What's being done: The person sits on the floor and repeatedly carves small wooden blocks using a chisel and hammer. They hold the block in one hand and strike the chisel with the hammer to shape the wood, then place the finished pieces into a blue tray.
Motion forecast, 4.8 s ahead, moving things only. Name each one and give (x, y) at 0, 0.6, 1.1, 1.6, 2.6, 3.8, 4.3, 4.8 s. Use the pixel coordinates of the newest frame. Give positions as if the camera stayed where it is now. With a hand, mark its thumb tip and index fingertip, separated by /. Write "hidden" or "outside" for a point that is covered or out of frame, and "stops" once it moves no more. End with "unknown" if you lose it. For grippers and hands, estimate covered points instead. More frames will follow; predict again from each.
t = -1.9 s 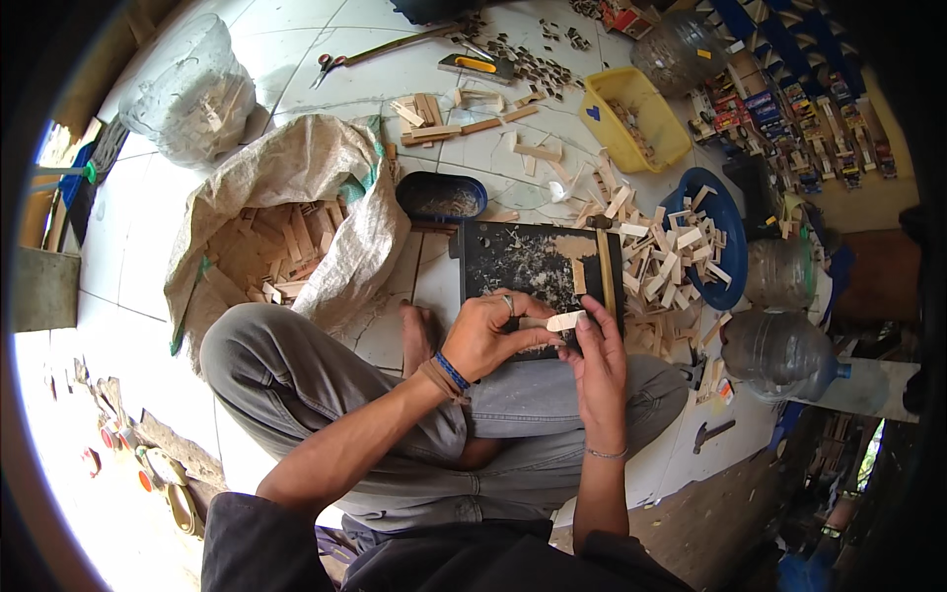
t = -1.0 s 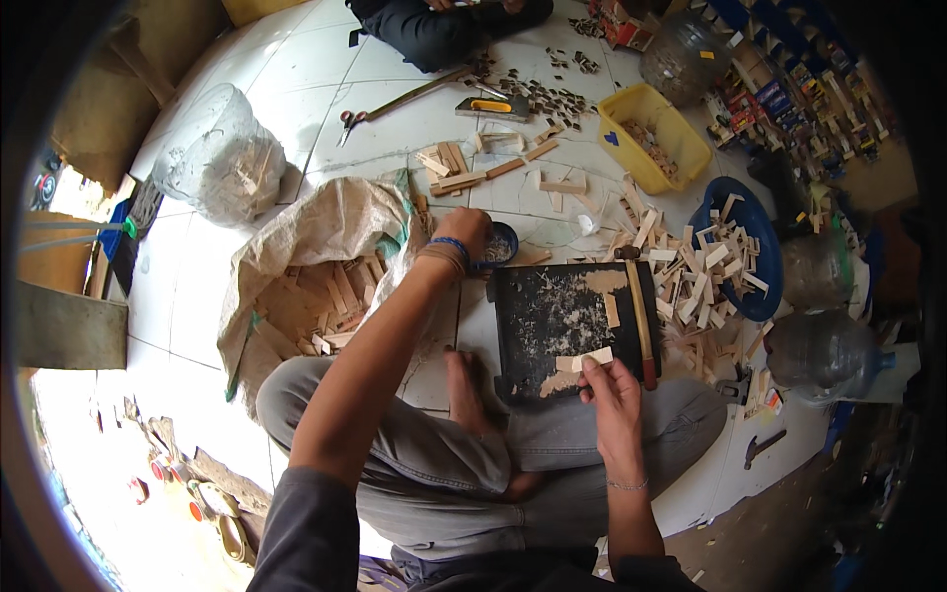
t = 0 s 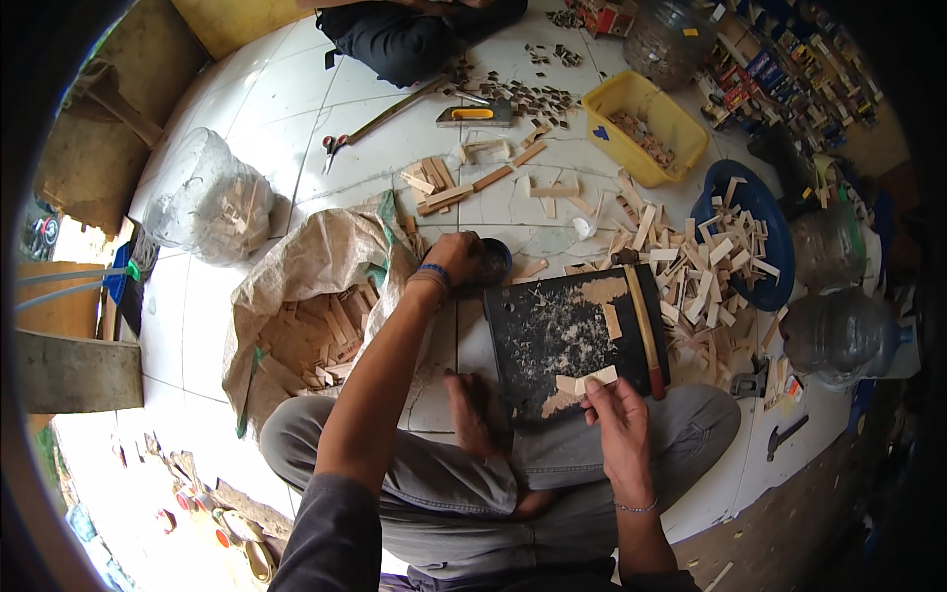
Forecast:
L-shaped wooden block piece: (592, 380) (594, 380) (595, 378) (592, 369) (593, 360) stops
left hand: (482, 256)/(478, 248) (495, 266)/(492, 267) (490, 271)/(485, 262) (459, 238)/(460, 235) (546, 304)/(551, 290) (563, 367)/(567, 355) (558, 363)/(565, 351) (556, 360)/(561, 349)
right hand: (590, 383)/(585, 389) (591, 384)/(584, 387) (593, 382)/(587, 388) (594, 369)/(587, 383) (590, 364)/(581, 373) (581, 370)/(575, 372) stops

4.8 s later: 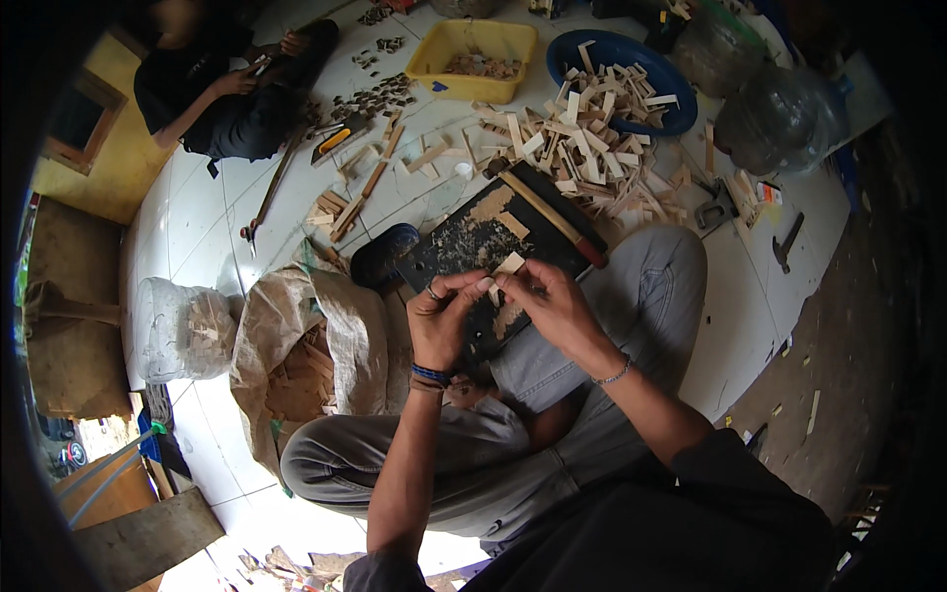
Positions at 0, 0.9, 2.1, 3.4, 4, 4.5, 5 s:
wooden-handled hammer: (546, 212) (546, 212) (557, 292) (512, 203) (496, 206) stops
L-shaped wooden block piece: (507, 266) (507, 269) (490, 283) (508, 273) (504, 286) stops
left hand: (480, 286)/(479, 274) (482, 295)/(457, 264) (489, 297)/(460, 275) (490, 297)/(460, 272) (517, 306)/(486, 274) (512, 301)/(493, 283) (511, 299)/(488, 275)
right hand: (499, 278)/(503, 287) (499, 280)/(504, 291) (618, 337)/(596, 294) (525, 257)/(543, 262) (512, 256)/(528, 271) stops

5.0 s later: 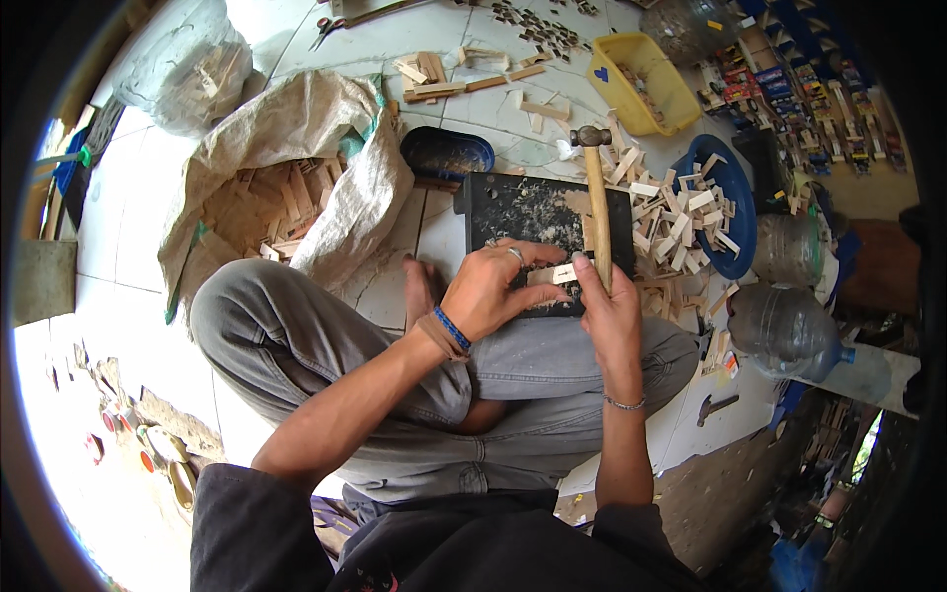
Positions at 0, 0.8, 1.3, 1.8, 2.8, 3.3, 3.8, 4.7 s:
wooden-handled hammer: (598, 210) (607, 212) (616, 213) (617, 214) (617, 323) (633, 323) (607, 322) (644, 316)
L-shaped wooden block piece: (558, 274) (560, 274) (562, 273) (559, 274) (566, 282) (577, 272) (555, 277) (572, 270)
left hand: (561, 294)/(557, 257) (558, 294)/(552, 272) (556, 286)/(549, 277) (556, 280)/(552, 274) (556, 284)/(555, 276) (557, 283)/(555, 275) (563, 293)/(557, 270) (561, 287)/(555, 251)
right hand: (580, 256)/(575, 279) (577, 262)/(573, 281) (574, 262)/(573, 279) (575, 259)/(570, 278) (622, 385)/(635, 342) (622, 384)/(642, 345) (617, 383)/(633, 342) (638, 389)/(662, 350)

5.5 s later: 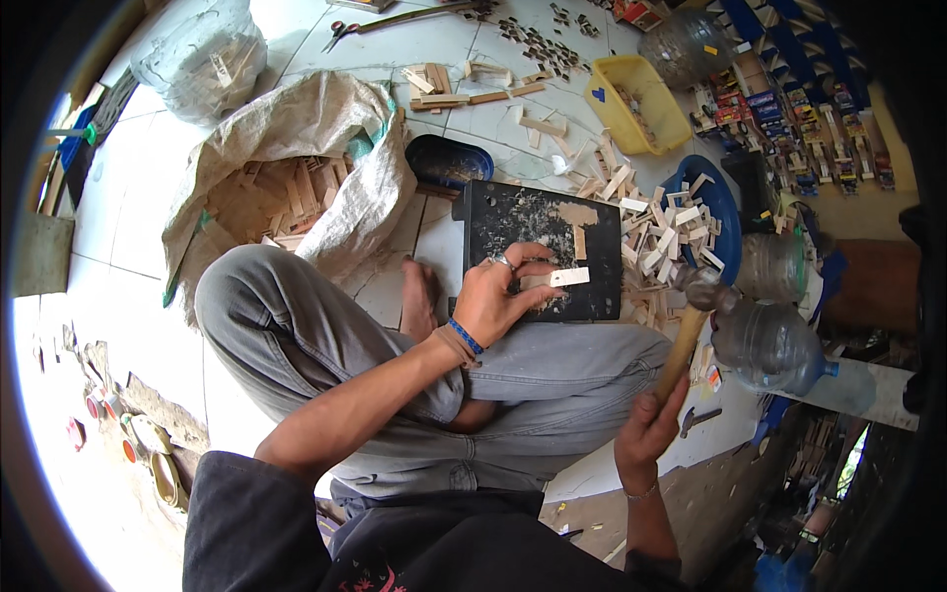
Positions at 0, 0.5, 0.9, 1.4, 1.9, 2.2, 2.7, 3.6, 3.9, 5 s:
wooden-handled hammer: (684, 348) (597, 332) (621, 272) (617, 252) (617, 275) stops
L-shaped wooden block piece: (565, 277) (555, 277) (562, 276) (573, 293) (547, 277) (537, 248) (532, 259) (533, 277) stops
small flat wooden block: (579, 243) (579, 243) (579, 243) (579, 243) (579, 243) (580, 239) (588, 256) (557, 280) stops
left hand: (550, 290)/(544, 255) (555, 288)/(543, 255) (563, 302)/(560, 269) (562, 316)/(574, 281) (516, 294)/(557, 263) (524, 261)/(533, 232) (525, 259)/(538, 232) (538, 291)/(540, 264) stops
right hand: (632, 390)/(657, 356) (611, 385)/(632, 350) (628, 318)/(641, 294) (597, 304)/(616, 269) (570, 287)/(566, 273) (578, 258)/(582, 244) (594, 268)/(597, 253) (569, 279)/(558, 279) stops

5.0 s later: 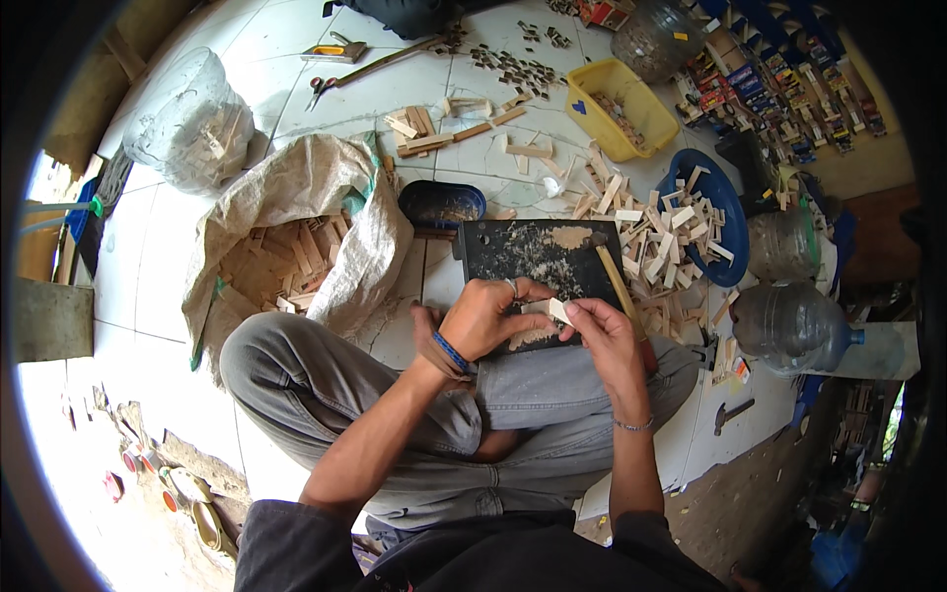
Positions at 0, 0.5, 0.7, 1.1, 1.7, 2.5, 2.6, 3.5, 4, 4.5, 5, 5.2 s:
wooden-handled hammer: (617, 284) (617, 284) (617, 284) (617, 284) (617, 284) (617, 284) (617, 284) (617, 284) (617, 284) (617, 284) (616, 310) (602, 346)
left hand: (547, 320)/(546, 292) (489, 252)/(490, 238) (495, 231)/(499, 220) (491, 231)/(500, 220) (514, 273)/(526, 259) (537, 294)/(538, 286) (534, 297)/(535, 289) (538, 294)/(540, 289) (533, 302)/(549, 295) (536, 304)/(546, 278) (531, 308)/(520, 276) (536, 310)/(523, 277)
right hand: (569, 306)/(561, 311) (562, 305)/(556, 308) (556, 301)/(551, 304) (553, 302)/(544, 306) (555, 303)/(548, 307) (559, 301)/(553, 305) (558, 301)/(552, 305) (559, 300)/(553, 302) (560, 299)/(552, 304) (591, 297)/(601, 287) (623, 367)/(628, 337) (616, 392)/(624, 353)

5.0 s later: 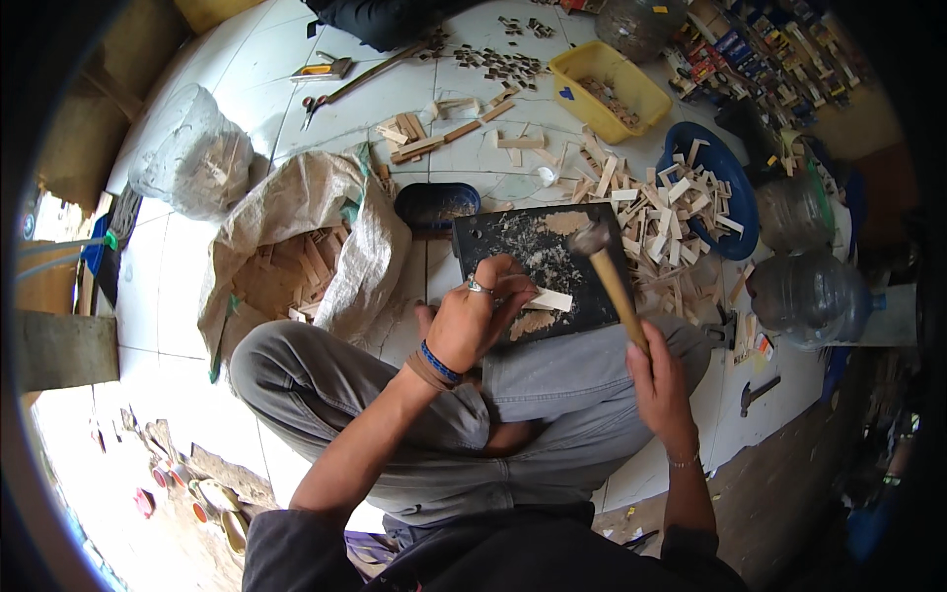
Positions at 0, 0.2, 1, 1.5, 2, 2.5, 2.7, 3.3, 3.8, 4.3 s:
wooden-handled hammer: (617, 293) (596, 332) (586, 325) (588, 260) (553, 240) (546, 244) (546, 246) (546, 246) (550, 245) (553, 239)
left hand: (525, 297)/(509, 265) (530, 299)/(511, 267) (534, 298)/(513, 273) (538, 302)/(516, 266) (552, 315)/(541, 280) (553, 310)/(543, 284) (553, 311)/(543, 285) (551, 310)/(544, 285) (555, 313)/(547, 281) (552, 310)/(554, 292)
right hand: (629, 350)/(632, 320) (621, 377)/(625, 335) (620, 381)/(624, 338) (581, 304)/(583, 307) (573, 291)/(573, 309) (579, 286)/(579, 309) (579, 286)/(578, 309) (579, 286)/(578, 309) (578, 289)/(576, 309) (571, 290)/(570, 309)

